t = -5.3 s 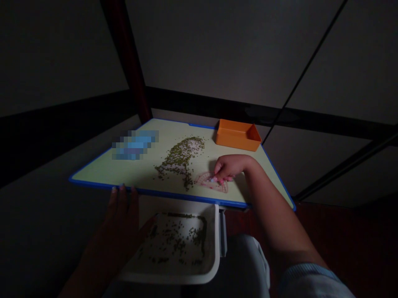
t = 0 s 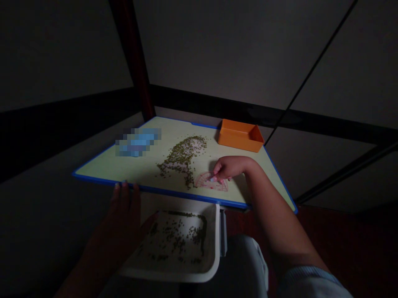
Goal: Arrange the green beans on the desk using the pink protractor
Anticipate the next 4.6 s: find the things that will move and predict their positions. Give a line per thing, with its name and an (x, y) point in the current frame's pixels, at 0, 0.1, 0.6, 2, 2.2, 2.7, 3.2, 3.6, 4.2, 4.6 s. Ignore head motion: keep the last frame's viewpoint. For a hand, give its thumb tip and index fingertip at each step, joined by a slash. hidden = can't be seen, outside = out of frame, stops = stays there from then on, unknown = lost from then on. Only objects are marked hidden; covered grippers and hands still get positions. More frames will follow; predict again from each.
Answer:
pink transparent protractor: (211, 181) (211, 181) (211, 180) (243, 167) (240, 168) (233, 174) stops
left hand: (156, 217)/(138, 188) (156, 217)/(137, 187) (160, 210)/(140, 187) (157, 206)/(142, 182) (156, 206)/(141, 182) (155, 206)/(141, 183) (163, 214)/(165, 187) stops
right hand: (214, 182)/(221, 183) (214, 182)/(221, 183) (213, 182)/(223, 182) (253, 165)/(246, 179) (249, 167)/(244, 180) (241, 170)/(241, 182) stops

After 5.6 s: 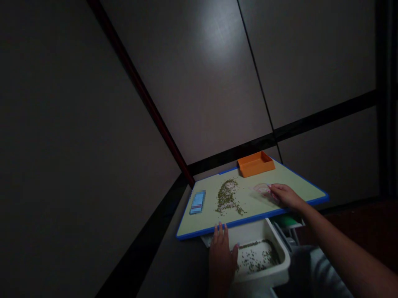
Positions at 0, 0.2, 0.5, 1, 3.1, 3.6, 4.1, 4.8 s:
white plastic tub: (253, 253) (253, 253) (253, 253) (247, 254) (248, 252) (261, 252) (260, 248) (265, 255)
left hand: (233, 247)/(224, 227) (231, 246)/(222, 227) (225, 242)/(216, 227) (221, 240)/(211, 234) (219, 249)/(221, 244) (229, 250)/(226, 238) (228, 251)/(216, 233) (234, 260)/(219, 243)

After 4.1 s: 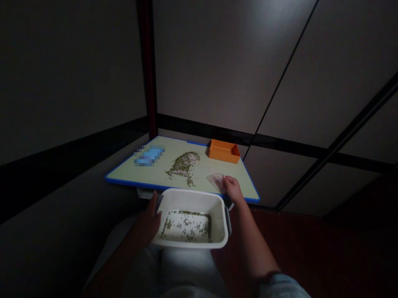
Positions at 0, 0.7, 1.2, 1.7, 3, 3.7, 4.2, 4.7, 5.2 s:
pink transparent protractor: (216, 180) (217, 181) (217, 182) (217, 182) (217, 181) (217, 182) (205, 178) (208, 178) (204, 182)
white plastic tub: (190, 220) (191, 230) (191, 232) (190, 233) hidden (188, 217) (193, 218) (190, 221) (190, 221)
left hand: (158, 211)/(154, 193) (160, 222)/(153, 203) (156, 228)/(147, 209) (153, 225)/(144, 205) unknown
right hand: (222, 176)/(225, 186) (224, 176)/(226, 187) (223, 177)/(226, 186) (223, 176)/(226, 186) (222, 177)/(225, 186) (222, 177)/(225, 186) (210, 173)/(212, 184) (216, 174)/(213, 179) (210, 180)/(206, 181)

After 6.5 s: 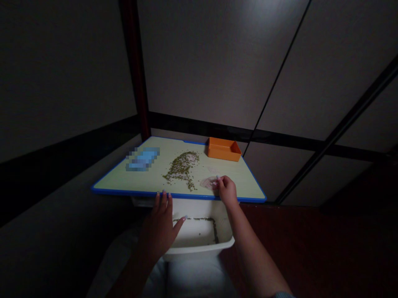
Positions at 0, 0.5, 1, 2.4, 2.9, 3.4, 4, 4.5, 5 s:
pink transparent protractor: (210, 183) (207, 172) (206, 179) (204, 181) (202, 181) (208, 178) (207, 177) (204, 178) (203, 179)
right hand: (218, 178)/(217, 184) (217, 167)/(215, 174) (213, 174)/(212, 180) (211, 176)/(210, 181) (208, 177)/(209, 181) (215, 174)/(215, 178) (214, 173)/(213, 180) (209, 176)/(208, 180) (205, 181)/(205, 183)

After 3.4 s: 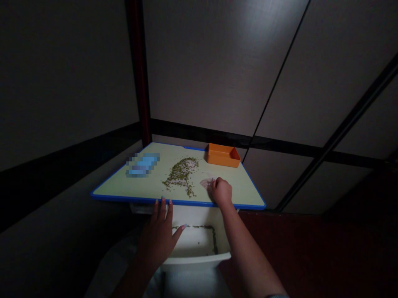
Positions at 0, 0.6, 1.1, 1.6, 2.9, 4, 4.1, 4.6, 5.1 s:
pink transparent protractor: (207, 184) (206, 183) (204, 184) (203, 185) (199, 187) (202, 189) (201, 191) (201, 190) (205, 187)
right hand: (215, 180)/(215, 184) (213, 179)/(213, 186) (209, 182)/(208, 186) (204, 187)/(205, 189) (208, 184)/(207, 187) (210, 186)/(208, 188) (210, 186)/(208, 188) (209, 185)/(208, 189) (215, 183)/(213, 187)

